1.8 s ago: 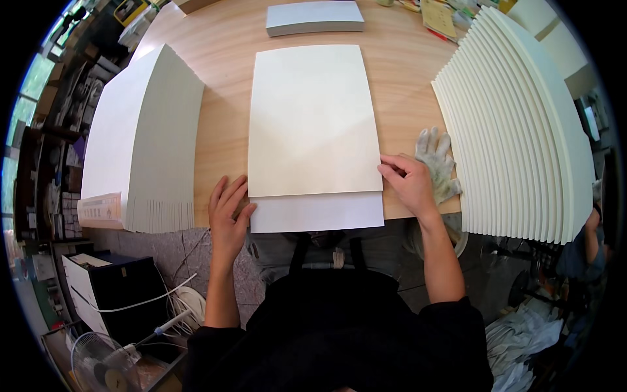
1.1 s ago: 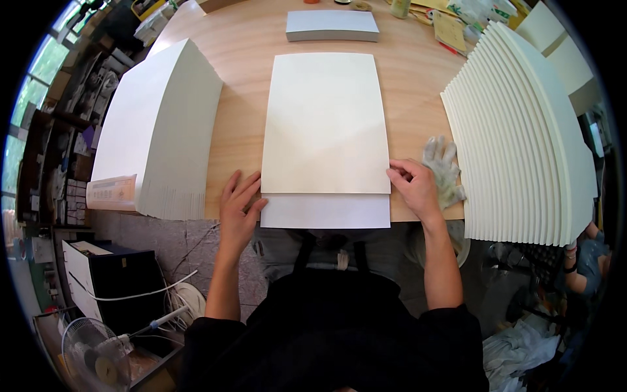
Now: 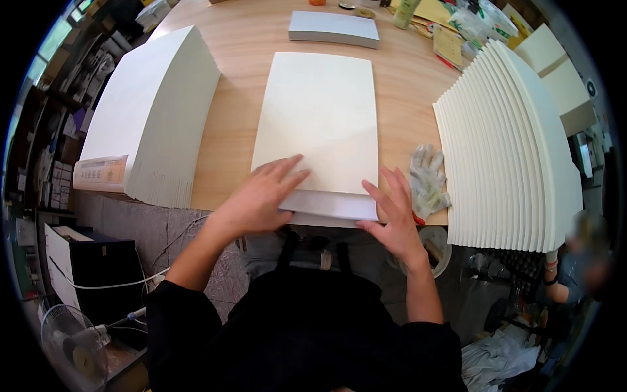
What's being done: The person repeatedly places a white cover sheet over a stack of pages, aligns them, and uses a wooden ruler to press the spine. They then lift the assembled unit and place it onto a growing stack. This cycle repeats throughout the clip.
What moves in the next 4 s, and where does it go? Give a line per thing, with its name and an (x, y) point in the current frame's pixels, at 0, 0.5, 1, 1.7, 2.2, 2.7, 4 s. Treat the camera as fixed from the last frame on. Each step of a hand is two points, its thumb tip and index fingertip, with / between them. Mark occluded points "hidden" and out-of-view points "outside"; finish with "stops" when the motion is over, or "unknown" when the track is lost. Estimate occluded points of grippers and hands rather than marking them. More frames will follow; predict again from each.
white paper pad: (318, 120) (321, 115) (325, 113) (322, 116) (327, 116) (327, 88) (115, 97)
brown printed spine label: (328, 206) (320, 179) (324, 177) (325, 180) (330, 176) (330, 132) (99, 171)
white work glove with red cuff: (428, 183) (428, 183) (425, 180) (298, 188) (430, 188) (427, 182) (427, 182)
left hand: (293, 209)/(305, 174) (297, 174)/(280, 167) (313, 168)/(361, 164) (312, 166)/(365, 168) (320, 159)/(363, 157) (297, 120)/(294, 119) (190, 63)/(183, 17)
right hand: (361, 221)/(366, 191) (362, 175)/(374, 176) (422, 182)/(425, 171) (249, 204)/(252, 202) (417, 202)/(419, 199) (400, 134)/(392, 138) (313, 178)/(306, 174)

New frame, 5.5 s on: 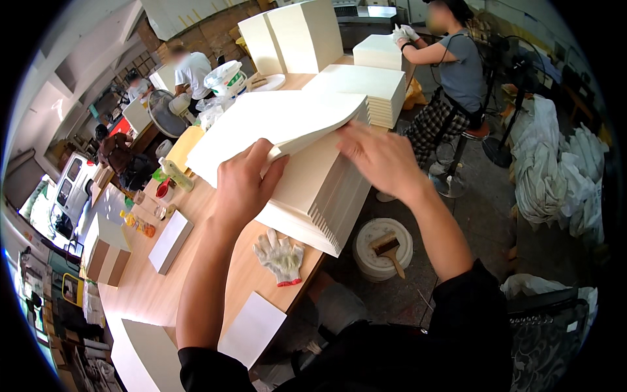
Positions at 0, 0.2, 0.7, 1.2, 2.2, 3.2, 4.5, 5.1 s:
white paper pad: (274, 122) (271, 120) (222, 214) (219, 290) (218, 299) (220, 298) (215, 296) (217, 292)
left hand: (282, 161)/(268, 160) (267, 160)/(256, 159) (167, 268)/(165, 263) (196, 325)/(207, 323) (244, 364)/(228, 356) (243, 365)/(223, 357) (238, 333)/(229, 340) (245, 310)/(262, 290)
right hand: (340, 142)/(348, 131) (360, 120)/(360, 116) (353, 193)/(306, 218) (258, 267)/(249, 265) (261, 281)/(260, 275) (264, 284)/(263, 278) (262, 294)/(267, 287) (276, 250)/(274, 246)

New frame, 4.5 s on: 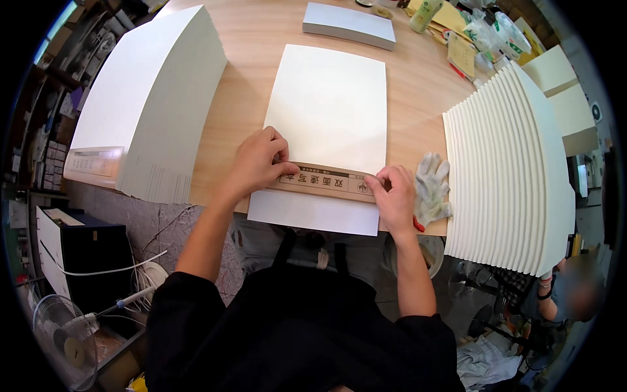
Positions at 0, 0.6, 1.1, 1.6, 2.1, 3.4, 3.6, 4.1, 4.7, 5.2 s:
white paper pad: (328, 116) (332, 114) (326, 111) (331, 117) (338, 117) (90, 111) (135, 90) (136, 104) (146, 80) (146, 80)
brown printed spine label: (321, 181) (330, 182) (310, 186) (328, 180) (337, 179) (103, 159) (120, 156) (123, 162) (85, 193) hidden
white work glove with red cuff: (432, 191) (426, 191) (347, 183) (406, 194) (419, 190) (427, 193) stops
left hand: (297, 171)/(278, 163) (331, 163)/(370, 176) (327, 171)/(364, 177) (304, 168)/(366, 170) (299, 179)/(315, 168) (67, 168)/(74, 146) (66, 163)/(83, 140) (69, 169)/(83, 145) (257, 204)/(273, 211) (412, 234)/(410, 238)
right hand: (368, 180)/(381, 185) (424, 177)/(426, 172) (322, 207)/(318, 193) (385, 214)/(384, 208) (429, 176)/(429, 168) outside/(239, 14) outside (229, 2)/(214, 9) (383, 260)/(371, 261) (391, 272)/(397, 275)

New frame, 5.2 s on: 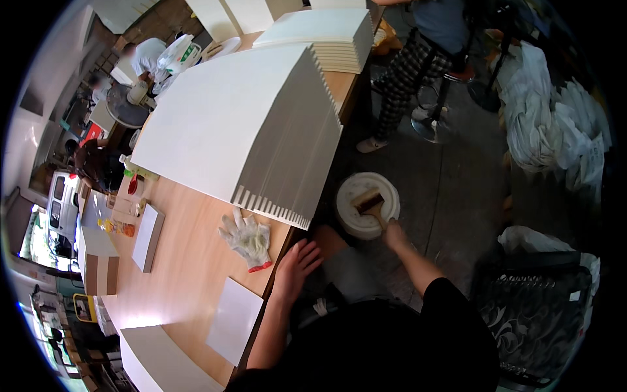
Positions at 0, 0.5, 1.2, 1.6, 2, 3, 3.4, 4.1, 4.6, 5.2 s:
wide wooden glue brush: (371, 206) (379, 164) (359, 174) (415, 193) (417, 196) (370, 207) (372, 202) (378, 200) (376, 199) (407, 171)
round white bucket lid: (367, 203) (367, 203) (367, 203) (363, 204) (364, 206) (335, 214) (334, 214) (334, 215) (331, 216) (363, 199)
left hand: (295, 247)/(309, 242) (292, 220)/(302, 204) (321, 246)/(332, 243) (365, 241)/(364, 231) (360, 236)/(360, 232) (333, 242)/(330, 239) (333, 243)/(330, 239) (334, 241)/(330, 238) (332, 240)/(329, 240) (373, 226)/(370, 220)
right hand: (379, 232)/(387, 223) (398, 195)/(392, 189) (366, 201)/(370, 197) (429, 215)/(405, 222) (429, 218)/(422, 218) (381, 215)/(383, 217) (379, 210)/(376, 208) (399, 212)/(394, 213) (389, 219)/(387, 219) (424, 186)/(414, 211)

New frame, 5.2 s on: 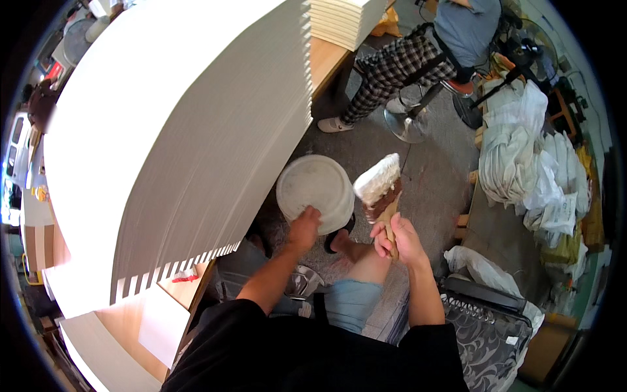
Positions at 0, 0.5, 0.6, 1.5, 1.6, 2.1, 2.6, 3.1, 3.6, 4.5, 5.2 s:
wide wooden glue brush: (381, 194) (273, 140) (248, 145) (261, 152) (287, 156) (270, 154) (259, 152) (250, 140) (258, 152) (227, 241) (219, 260)
round white bucket lid: (315, 193) (322, 210) stops
left hand: (320, 224)/(317, 217) (295, 319)/(290, 310) (235, 388)/(245, 366) (151, 98)/(157, 75) (144, 101)/(152, 76) (143, 100)/(153, 75) (148, 101)/(156, 74) (151, 97)/(160, 72) (148, 94)/(157, 71) (145, 100)/(154, 78) (155, 87)/(164, 66)
right hand: (394, 213)/(373, 235) (317, 175)/(310, 204) (292, 173)/(295, 201) (286, 176)/(292, 200) (305, 179)/(312, 198) (294, 195)/(297, 154) (284, 193)/(282, 157) (274, 184)/(272, 144) (278, 191)/(275, 160) (259, 273)/(251, 230) (245, 301)/(234, 258)

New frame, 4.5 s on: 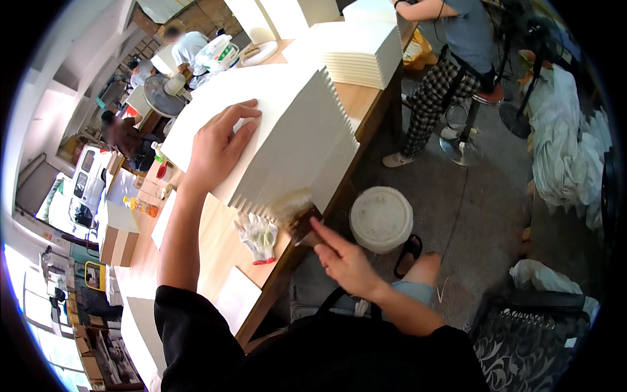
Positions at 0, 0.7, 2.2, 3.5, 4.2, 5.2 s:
wide wooden glue brush: (299, 219) (291, 233) (289, 183) (306, 169) (353, 85) (363, 113)
right hand: (319, 242)/(316, 214) (307, 264)/(303, 236) (305, 227)/(299, 194) (328, 170)/(350, 153) (366, 92)/(389, 89) (378, 121)/(391, 116)

